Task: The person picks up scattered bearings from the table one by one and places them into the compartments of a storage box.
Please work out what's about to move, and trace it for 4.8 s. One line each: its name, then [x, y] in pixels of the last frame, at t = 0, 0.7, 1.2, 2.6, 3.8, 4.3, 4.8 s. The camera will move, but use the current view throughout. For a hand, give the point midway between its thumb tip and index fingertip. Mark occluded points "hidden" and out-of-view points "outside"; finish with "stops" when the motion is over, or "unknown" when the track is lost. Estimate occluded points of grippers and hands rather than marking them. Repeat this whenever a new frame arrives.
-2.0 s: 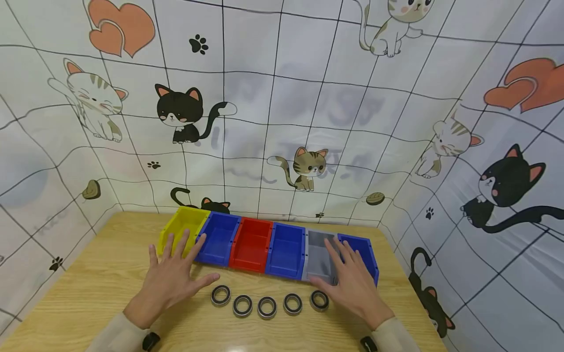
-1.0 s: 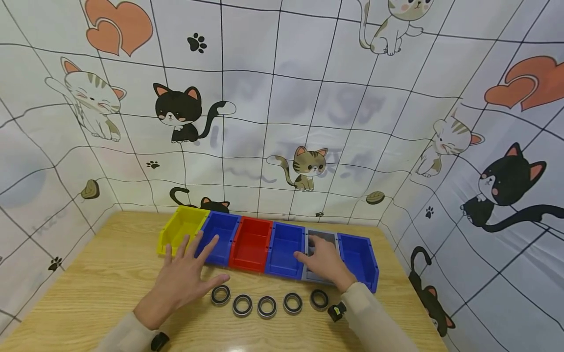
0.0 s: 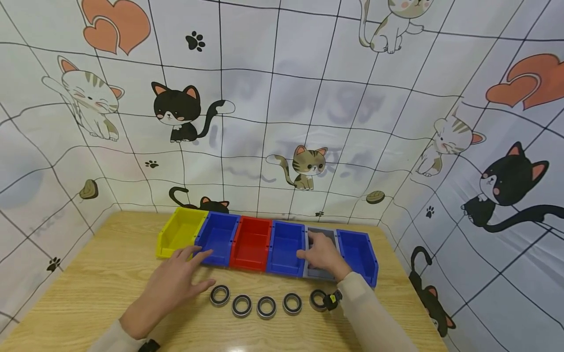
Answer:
multicolored compartment storage box: [269, 246] [270, 250] [271, 257] stops
black and silver ring bearing: hidden [174, 287] [174, 287] [178, 300] [178, 260] [183, 255] [184, 254]
left hand: [217, 268] [191, 286] [178, 291] [186, 302] [184, 260] [188, 254] [187, 254]

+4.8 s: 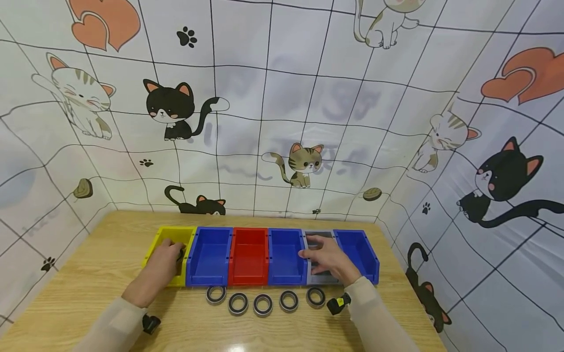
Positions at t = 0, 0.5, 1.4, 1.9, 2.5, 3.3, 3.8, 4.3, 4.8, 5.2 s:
black and silver ring bearing: [216, 293] [216, 293] [216, 293] [217, 298] [215, 300] [214, 303] [214, 303] [213, 292] [211, 273] [214, 262]
left hand: [183, 253] [184, 251] [224, 297] [225, 304] [227, 306] [224, 307] [226, 308] [225, 298] [223, 276] [222, 264]

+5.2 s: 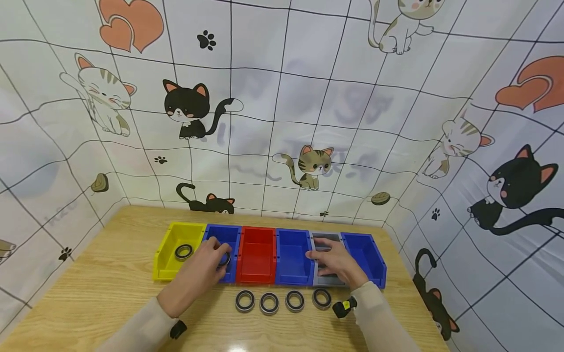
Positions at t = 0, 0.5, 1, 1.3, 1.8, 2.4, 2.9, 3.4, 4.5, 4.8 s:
left hand: [230, 261] [233, 255] [233, 256] [233, 255] [232, 258] [245, 277] [256, 301] [258, 306] stops

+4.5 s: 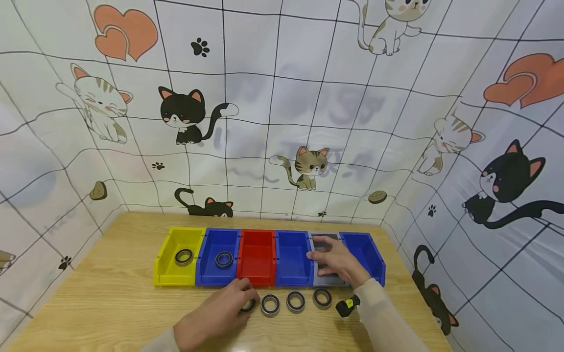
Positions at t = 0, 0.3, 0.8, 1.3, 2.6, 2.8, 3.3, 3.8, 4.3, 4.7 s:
black and silver ring bearing: [248, 304] [249, 304] [250, 296] [253, 281] [263, 261] stops
left hand: [257, 311] [258, 311] [261, 302] [262, 285] [269, 262] [269, 261] [268, 261] [269, 261] [261, 244] [244, 241]

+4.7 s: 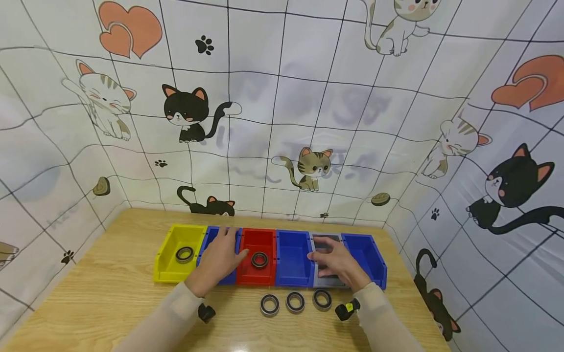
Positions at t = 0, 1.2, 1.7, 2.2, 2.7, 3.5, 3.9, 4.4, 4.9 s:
black and silver ring bearing: [295, 302] [295, 302] [295, 302] [295, 302] [294, 304] [294, 306] [294, 307] [295, 297] [293, 274]
right hand: [314, 248] [315, 250] [296, 277] [286, 304] [288, 312] [291, 314] [291, 314] [294, 301] [291, 279]

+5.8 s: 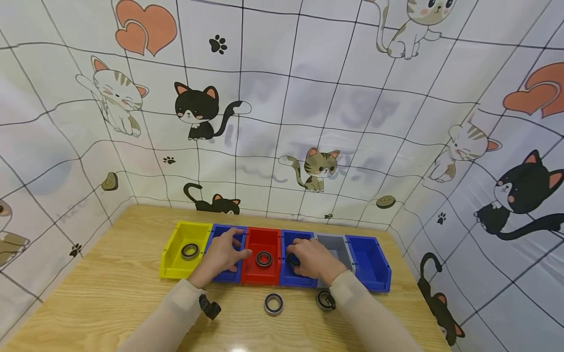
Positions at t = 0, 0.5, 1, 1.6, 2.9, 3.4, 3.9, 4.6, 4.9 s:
black and silver ring bearing: [274, 304] [274, 304] [274, 304] [274, 304] [273, 305] [274, 307] [278, 303] [296, 285] [306, 272]
right hand: [294, 263] [295, 263] [295, 265] [282, 295] [269, 312] [270, 313] [274, 310] [291, 289] [302, 275]

